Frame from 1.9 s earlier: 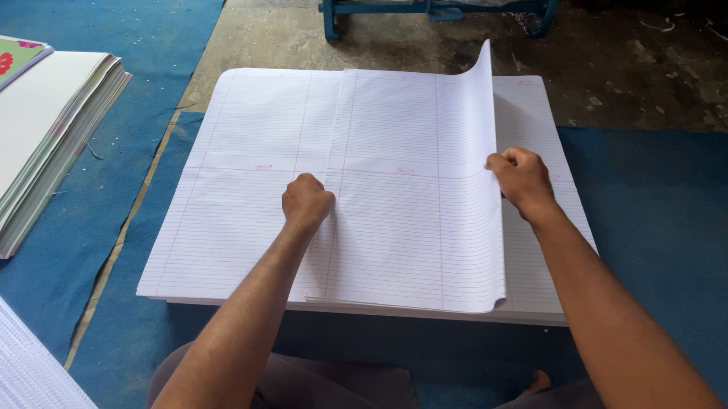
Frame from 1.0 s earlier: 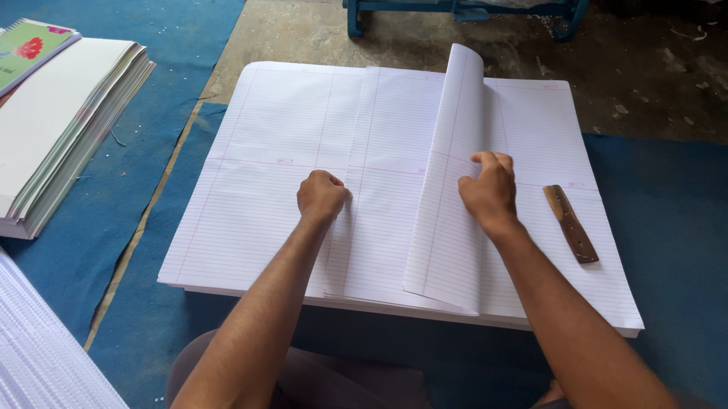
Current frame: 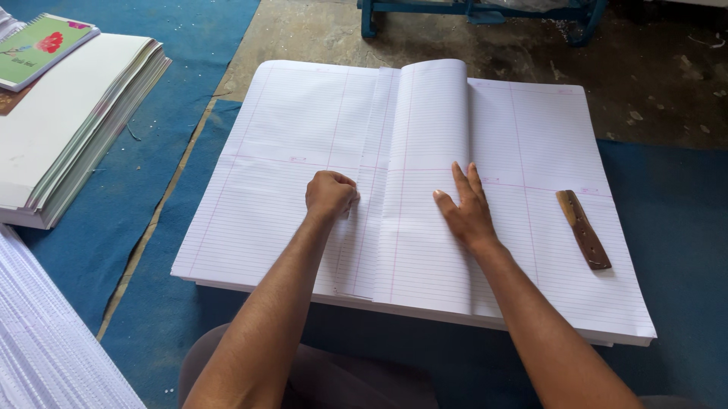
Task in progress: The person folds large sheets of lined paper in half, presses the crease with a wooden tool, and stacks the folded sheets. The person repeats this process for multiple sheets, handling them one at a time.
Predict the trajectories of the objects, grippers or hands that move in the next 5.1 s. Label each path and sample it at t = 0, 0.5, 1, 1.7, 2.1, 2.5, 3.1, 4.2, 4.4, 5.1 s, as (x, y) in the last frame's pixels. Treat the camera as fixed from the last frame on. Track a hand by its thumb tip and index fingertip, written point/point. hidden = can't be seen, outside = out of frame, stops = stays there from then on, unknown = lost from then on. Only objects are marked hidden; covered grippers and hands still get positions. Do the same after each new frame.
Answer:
folded lined paper sheets: (421, 182) (414, 179) (408, 177) stops
wooden creasing tool: (584, 229) (584, 229) (584, 229) (584, 229) (584, 229) (584, 229) (584, 229) (581, 234) (580, 235) (500, 186)
left hand: (353, 195)/(355, 191) (367, 190)/(355, 192) (363, 192)/(354, 191) (358, 193)/(355, 191) (357, 194)/(355, 191) (361, 187)/(353, 195) (354, 181)/(363, 173) (393, 206)/(374, 199) (390, 205)/(391, 174) (382, 202)/(397, 176)
right hand: (436, 194)/(457, 164) (419, 191)/(441, 162) (417, 184)/(435, 159) (422, 187)/(441, 160) (418, 189)/(438, 162) (413, 195)/(434, 165) (415, 193)/(435, 165) (541, 185)/(557, 167) (561, 205)/(581, 196) (488, 188)/(488, 176)

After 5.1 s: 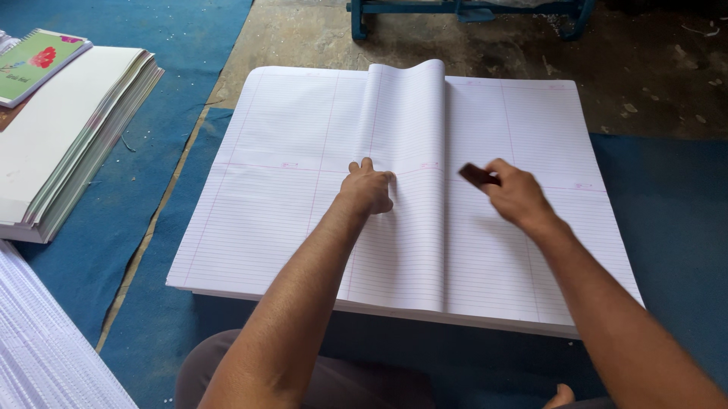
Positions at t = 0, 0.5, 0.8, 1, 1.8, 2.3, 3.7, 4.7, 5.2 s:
wooden creasing tool: (496, 185) (457, 206) (458, 213) (459, 212) (457, 166) (454, 141) (456, 97) (456, 96) (456, 119)
left hand: (379, 204)/(393, 178) (379, 199)/(390, 175) (396, 218)/(389, 169) stops
right hand: (484, 187)/(484, 175) (446, 213)/(425, 190) (444, 219)/(427, 196) (444, 218)/(428, 195) (442, 174)/(431, 152) (442, 151)/(432, 129) (447, 105)/(444, 81) (446, 104)/(446, 80) (445, 125)/(442, 103)

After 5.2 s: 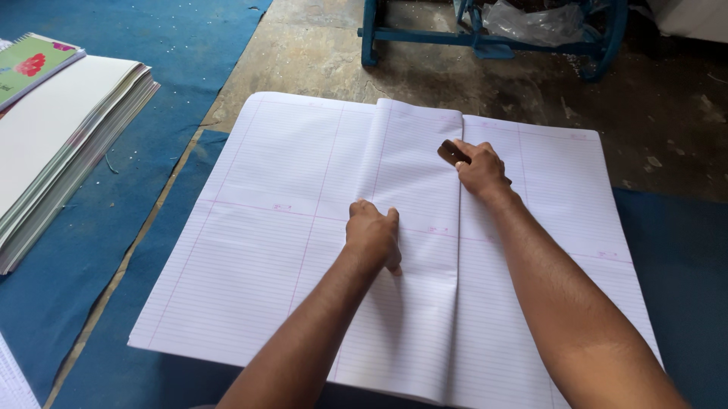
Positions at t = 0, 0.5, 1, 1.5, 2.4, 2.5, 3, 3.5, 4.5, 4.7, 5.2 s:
wooden creasing tool: (472, 166) (473, 200) (473, 224) (473, 254) (475, 281) (475, 289) (482, 319) (480, 362) outside (490, 377) (655, 314)
left hand: (397, 277)/(391, 209) (397, 278)/(391, 211) (398, 275)/(400, 217) (398, 272)/(397, 222) (390, 304)/(398, 226) (390, 304)/(398, 226) (395, 300)/(384, 235) (396, 291)/(375, 250) (398, 291)/(371, 253) stops
right hand: (458, 166)/(456, 141) (453, 197)/(449, 172) (452, 219)/(445, 193) (451, 246)/(441, 218) (451, 273)/(439, 246) (452, 279)/(437, 251) (458, 306)/(437, 277) (459, 344)/(433, 314) (474, 392)/(435, 367) (473, 360)/(445, 325) (632, 291)/(630, 251)

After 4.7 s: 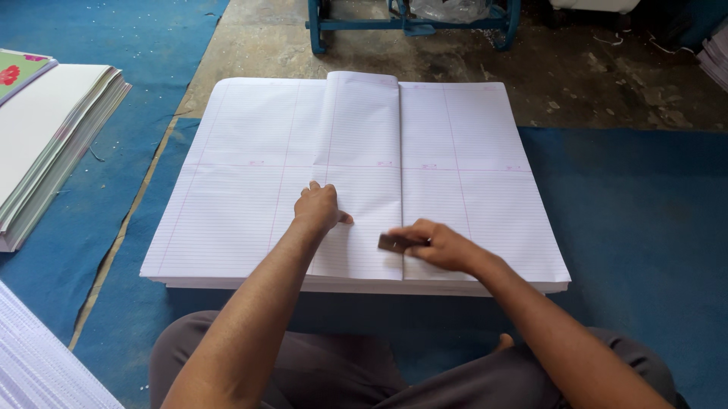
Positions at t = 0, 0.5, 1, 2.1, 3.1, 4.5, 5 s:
folded lined paper sheets: (359, 169) (358, 169) (357, 169) (356, 173) (394, 158) (383, 173) (377, 171)
wooden creasing tool: (414, 244) (521, 191) (563, 222) hidden (568, 256) stops
left hand: (353, 222)/(329, 197) (352, 223)/(328, 199) (352, 222)/(327, 199) (400, 212)/(386, 181) (408, 152)/(409, 157) (359, 200)/(344, 194) (350, 194)/(334, 177)
right hand: (411, 253)/(388, 233) (518, 190)/(516, 163) (562, 219)/(564, 208) (534, 189)/(537, 182) (434, 203)/(434, 206) (415, 216)/(419, 212) (401, 217)/(412, 202)

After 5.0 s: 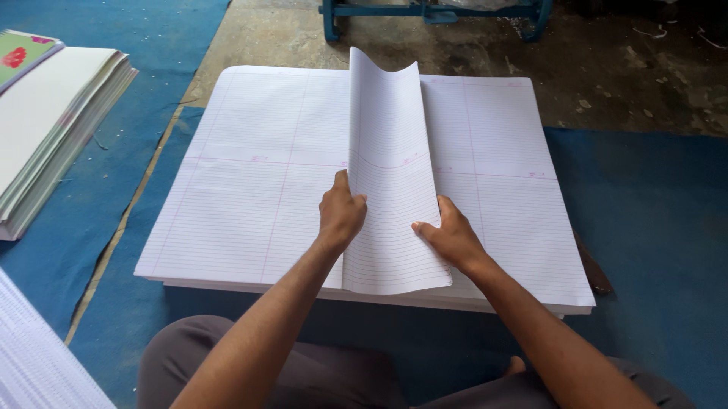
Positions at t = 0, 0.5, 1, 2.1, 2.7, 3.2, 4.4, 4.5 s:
folded lined paper sheets: (391, 173) (310, 169) (111, 193) outside outside outside outside outside
left hand: (361, 196)/(346, 177) (282, 186)/(265, 165) (106, 209)/(85, 188) outside outside outside (90, 227)/(64, 193) (150, 214)/(128, 181)
right hand: (414, 224)/(427, 207) (354, 217)/(366, 188) (218, 228)/(228, 189) outside outside outside (187, 187)/(228, 209) (219, 186)/(249, 196)

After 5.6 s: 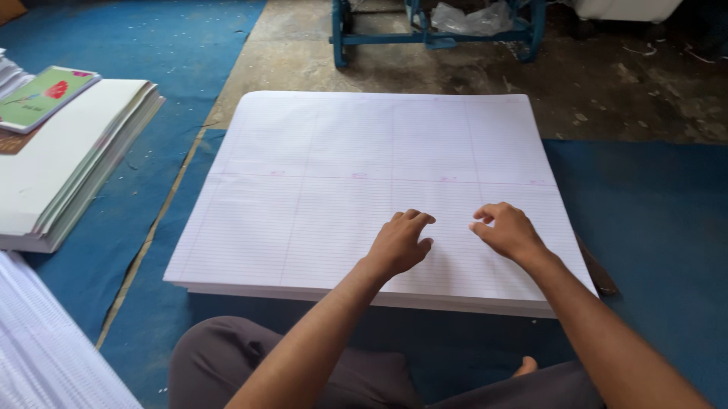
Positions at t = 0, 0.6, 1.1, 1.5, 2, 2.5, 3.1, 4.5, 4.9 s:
left hand: (429, 241)/(431, 220) (510, 252)/(514, 235) (552, 264)/(548, 239) (565, 309)/(567, 284) (563, 306)/(562, 280) (573, 290)/(562, 273) (550, 258)/(553, 248) (547, 250)/(540, 242) (547, 247)/(539, 238)
right hand: (473, 228)/(479, 219) (575, 254)/(581, 253) (572, 260)/(577, 263) (572, 260)/(577, 265) (573, 261)/(580, 265) (578, 262)/(584, 263) (580, 255)/(582, 264) (595, 285)/(594, 290) (592, 273)/(591, 278)

